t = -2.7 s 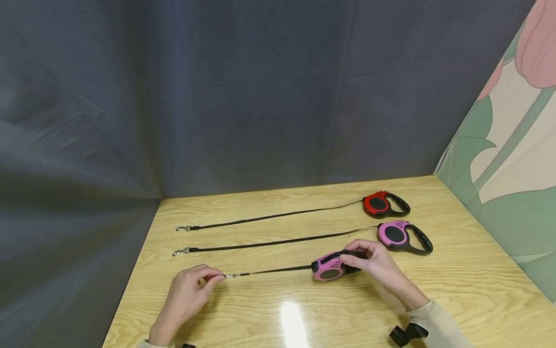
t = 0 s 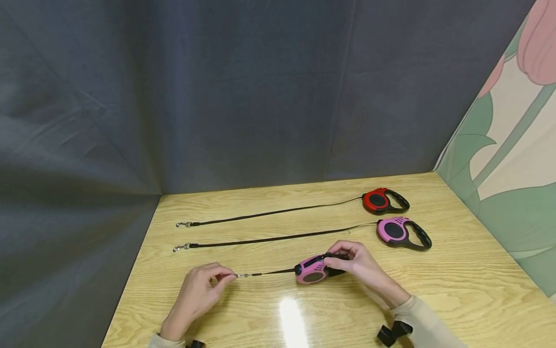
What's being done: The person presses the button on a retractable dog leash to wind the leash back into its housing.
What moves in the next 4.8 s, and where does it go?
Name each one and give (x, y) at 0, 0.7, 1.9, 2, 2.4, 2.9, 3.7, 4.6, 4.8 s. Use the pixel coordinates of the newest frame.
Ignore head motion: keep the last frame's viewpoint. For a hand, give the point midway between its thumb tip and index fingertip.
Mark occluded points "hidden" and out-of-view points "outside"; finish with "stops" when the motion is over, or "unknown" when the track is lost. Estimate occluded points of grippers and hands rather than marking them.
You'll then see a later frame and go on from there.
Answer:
pink retractable dog leash: (314, 271) (307, 271) (299, 272) (298, 272) (298, 269) (292, 263) (287, 261) (283, 271) (284, 271)
left hand: (243, 278) (245, 280) (256, 275) (258, 275) (263, 275) (286, 259) (282, 258) (282, 276) (281, 275)
right hand: (332, 259) (324, 261) (316, 260) (315, 260) (314, 257) (311, 246) (311, 261) (308, 271) (308, 270)

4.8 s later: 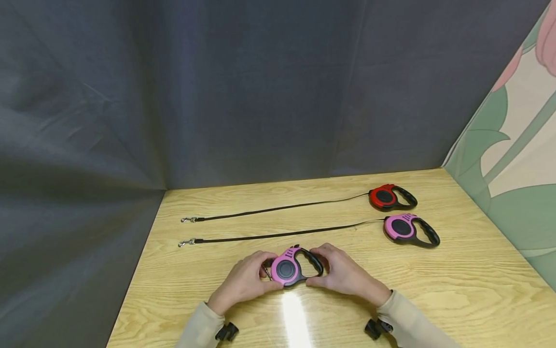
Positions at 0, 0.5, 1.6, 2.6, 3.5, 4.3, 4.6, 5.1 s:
left hand: (287, 271) (279, 261) (242, 252) (222, 247) (211, 238) (202, 241) (200, 242) (199, 245)
right hand: (314, 267) (323, 256) (348, 241) (371, 232) (393, 221) (422, 216) (425, 216) (420, 218)

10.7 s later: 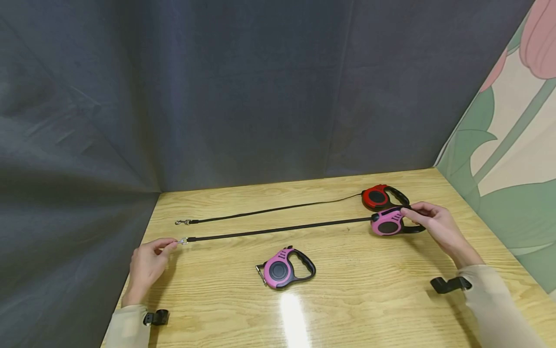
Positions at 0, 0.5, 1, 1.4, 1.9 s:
pink retractable dog leash: (390, 223) (385, 224) (382, 224) (379, 224) (377, 225)
right hand: (410, 212) (405, 212) (402, 213) (399, 212) (396, 213)

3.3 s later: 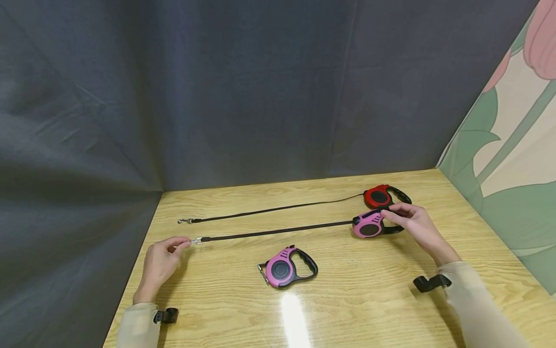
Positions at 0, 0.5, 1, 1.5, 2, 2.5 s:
pink retractable dog leash: (371, 225) (368, 226) (366, 225) (364, 225) (359, 227) (357, 226)
right hand: (390, 213) (387, 212) (385, 213) (382, 213) (378, 214) (375, 213)

